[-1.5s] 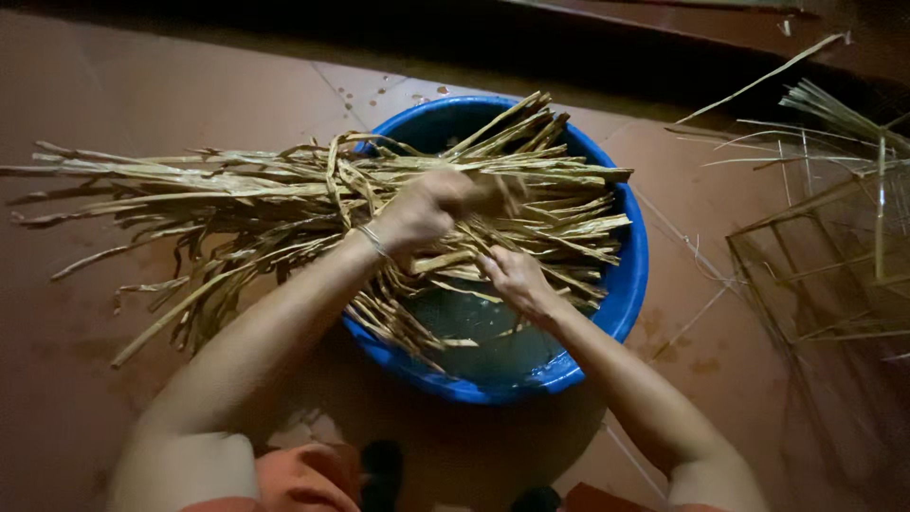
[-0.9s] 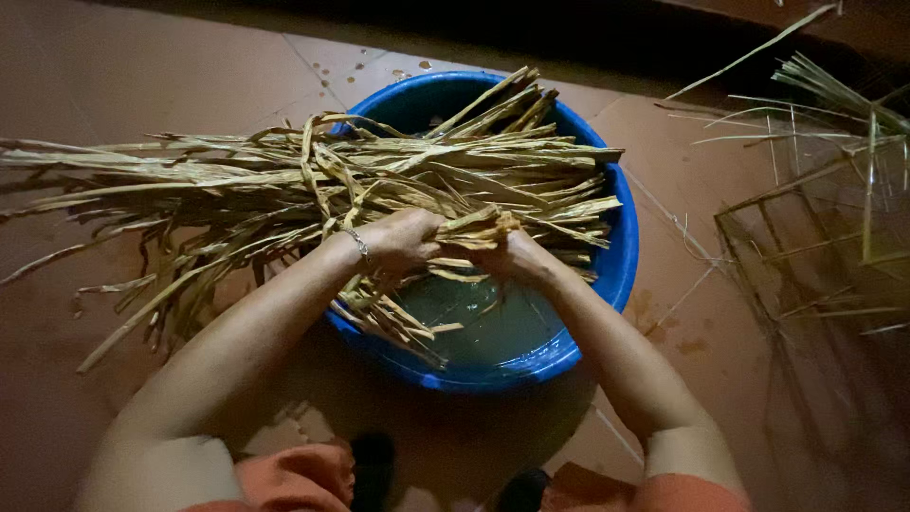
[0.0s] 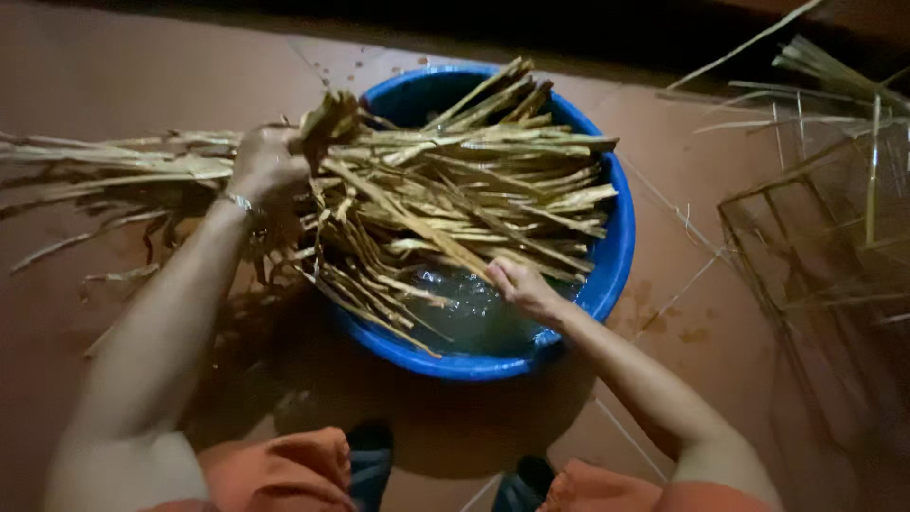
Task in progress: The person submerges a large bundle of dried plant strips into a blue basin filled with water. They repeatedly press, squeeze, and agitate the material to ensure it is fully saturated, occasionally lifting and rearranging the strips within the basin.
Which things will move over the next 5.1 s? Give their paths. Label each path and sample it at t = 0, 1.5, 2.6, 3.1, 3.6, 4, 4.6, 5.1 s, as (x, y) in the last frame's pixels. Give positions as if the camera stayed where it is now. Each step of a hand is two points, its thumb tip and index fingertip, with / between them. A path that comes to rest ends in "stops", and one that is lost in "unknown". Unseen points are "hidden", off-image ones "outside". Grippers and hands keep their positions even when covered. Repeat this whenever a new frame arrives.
large tied bundle of dried plant strips: (355, 196) (355, 196) (355, 196) (355, 196) (355, 196) (355, 196) (390, 174) (369, 177)
small bunch of dried plant strips: (306, 164) (334, 178) (466, 189) (677, 168) (734, 232) (669, 227) (655, 207) (660, 220)
left hand: (300, 160)/(304, 139) (350, 201)/(357, 177) (467, 171)/(468, 104) (493, 266)/(506, 256) (504, 73)/(526, 96) (595, 227)/(623, 206) (448, 252)/(451, 239) (395, 265)/(427, 241)
right hand: (486, 272)/(490, 280) (516, 310)/(516, 303) (445, 190)/(441, 186) (805, 110)/(771, 119) (884, 269)/(869, 271) (722, 282)/(725, 276) (668, 282)/(656, 284) (542, 266)/(542, 239)

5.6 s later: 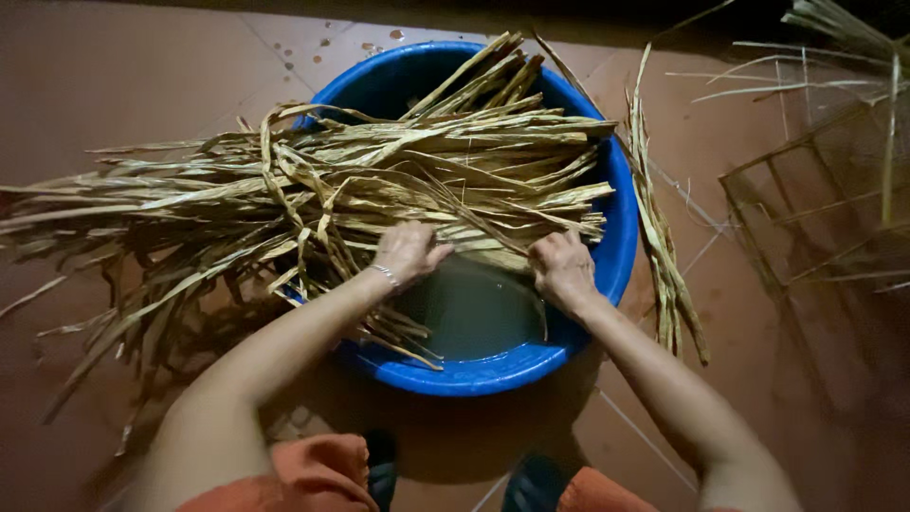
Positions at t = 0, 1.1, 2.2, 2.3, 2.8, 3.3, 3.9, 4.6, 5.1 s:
large tied bundle of dried plant strips: (334, 185) (357, 159) stops
small bunch of dried plant strips: hidden (494, 239) (511, 243) (511, 244) (516, 218) (572, 229) (499, 271) (512, 293) (499, 250)
left hand: (447, 251)/(426, 240) (26, 255)/(24, 235) (503, 256)/(501, 262) (506, 256)/(508, 263) (524, 221)/(518, 225) (545, 255)/(535, 258) (393, 294)/(383, 291) (473, 277)/(469, 274) (494, 253)/(496, 257)
right hand: (532, 261)/(534, 255) (532, 281)/(531, 271) (528, 228)/(525, 234) (516, 226)/(515, 238) (535, 174)/(523, 183) (647, 155)/(645, 159) (581, 173)/(571, 190) (532, 230)/(534, 236) (503, 220)/(501, 223)

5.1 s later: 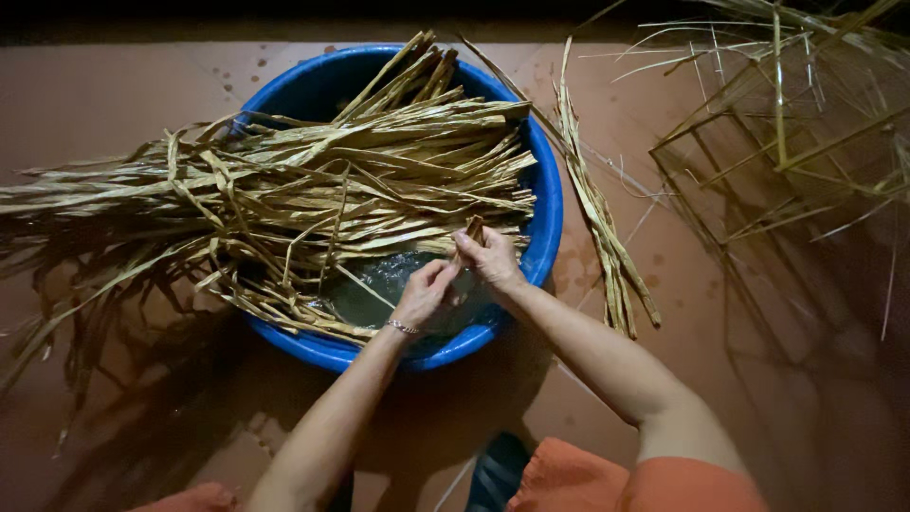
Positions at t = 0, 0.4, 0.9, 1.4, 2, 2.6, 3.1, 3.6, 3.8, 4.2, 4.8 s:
small bunch of dried plant strips: (458, 266) (474, 252) (507, 273) (475, 303) (465, 321) (470, 288) (482, 271) (505, 251) (502, 254) (494, 254) (462, 306)
left hand: (454, 269)/(457, 273) (475, 253)/(477, 267) (478, 302)/(470, 307) (372, 318)/(367, 314) (418, 248)/(417, 243) (441, 263)/(447, 261) (478, 257)/(475, 266) (480, 277)/(472, 280) (462, 284)/(453, 286) (387, 290)/(381, 289) (410, 254)/(410, 250)
right hand: (458, 237)/(457, 240) (483, 215)/(471, 228) (549, 175)/(544, 192) (495, 220)/(488, 230) (445, 266)/(450, 274) (459, 231)/(457, 231) (484, 213)/(477, 224) (546, 161)/(543, 173) (578, 150)/(574, 160) (623, 156)/(614, 166) (450, 254)/(450, 257)

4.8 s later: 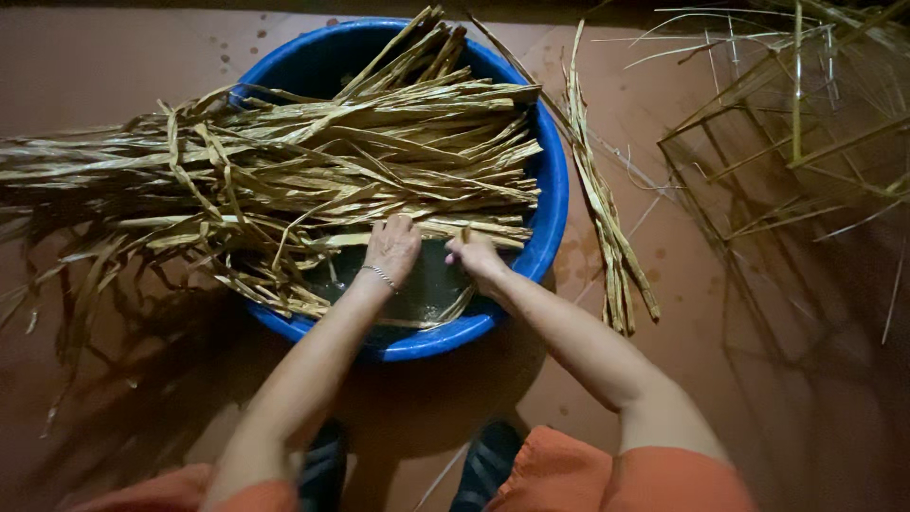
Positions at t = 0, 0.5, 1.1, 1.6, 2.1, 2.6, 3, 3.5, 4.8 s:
small bunch of dried plant strips: (462, 296) (489, 268) (474, 280) (463, 263) (456, 250) (454, 253) (462, 264) (469, 258) (450, 263)
left hand: (411, 241)/(412, 238) (404, 258)/(408, 249) (412, 278)/(420, 280) (450, 246)/(449, 258) (455, 256)/(454, 263) (457, 255)/(454, 263) (430, 285)/(428, 284) (474, 253)/(471, 241) (434, 282)/(434, 282)
right hand: (452, 242)/(452, 246) (486, 206)/(489, 205) (463, 228)/(463, 220) (455, 226)/(464, 214) (447, 207)/(453, 228) (451, 213)/(450, 228) (485, 202)/(473, 211) (487, 198)/(479, 206) (463, 252)/(484, 239)

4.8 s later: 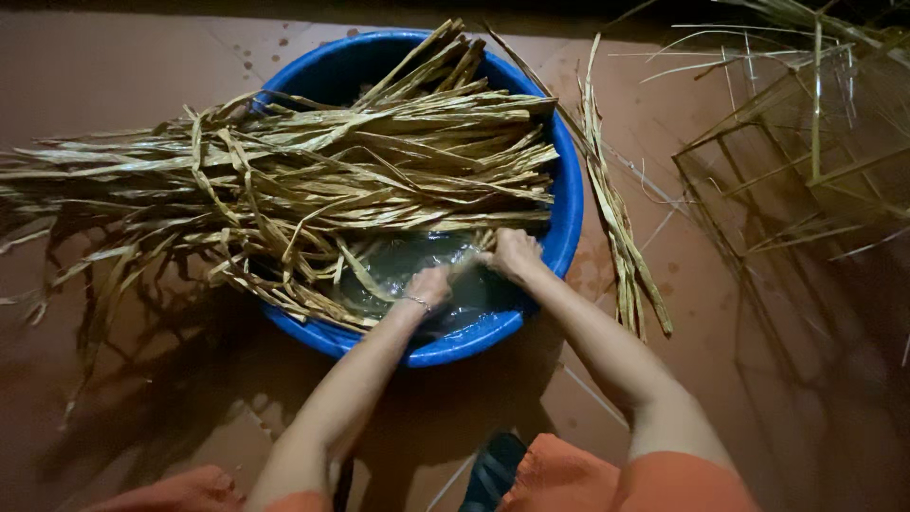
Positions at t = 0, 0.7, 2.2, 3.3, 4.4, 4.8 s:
small bunch of dried plant strips: (462, 263) (510, 240) (495, 280) (488, 258) (499, 252) (465, 283)
left hand: (445, 281)/(445, 281) (509, 249)/(499, 249) (408, 262)/(407, 259) (416, 227)/(424, 216) (422, 267)/(417, 273) (434, 275)/(430, 274)
right hand: (475, 253)/(497, 240) (538, 180)/(531, 191) (478, 258)/(472, 255) (461, 259)/(457, 258) (470, 230)/(467, 199) (438, 270)/(426, 247)

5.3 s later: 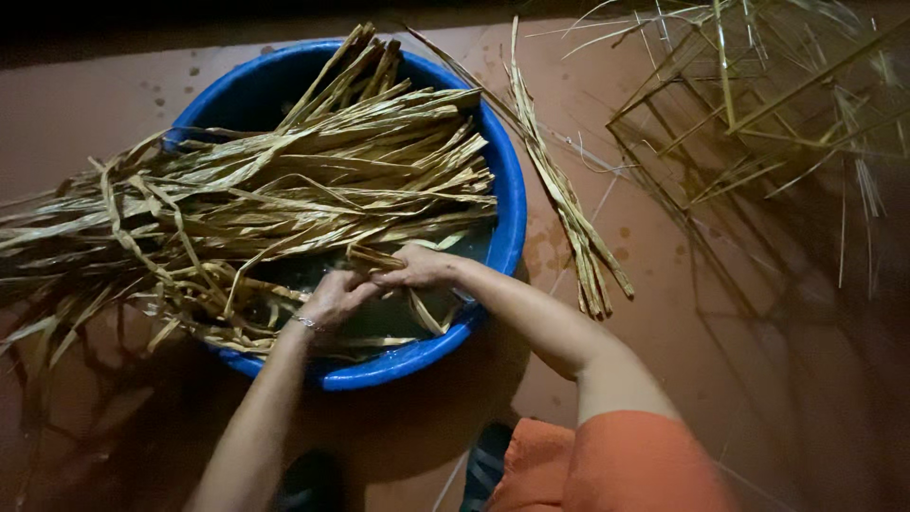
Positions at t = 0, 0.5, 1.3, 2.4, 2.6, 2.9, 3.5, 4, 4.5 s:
small bunch of dried plant strips: (405, 284) (418, 280) (462, 239) (416, 281) (409, 264) (398, 231) (397, 255) (424, 290) (448, 278)
left hand: (375, 289)/(375, 287) (378, 284)/(370, 279) (339, 287)/(339, 285) (324, 302)/(327, 276) (397, 285)/(380, 237) (399, 255)/(400, 260) (375, 283)/(362, 273) (389, 302)/(386, 300) (452, 291)/(441, 282)
right hand: (378, 284)/(385, 288) (388, 281)/(384, 278) (459, 238)/(445, 233) (394, 256)/(395, 249) (386, 206)/(383, 207) (409, 163)/(405, 152) (428, 265)/(421, 242) (453, 294)/(458, 296) (460, 276)/(466, 278)

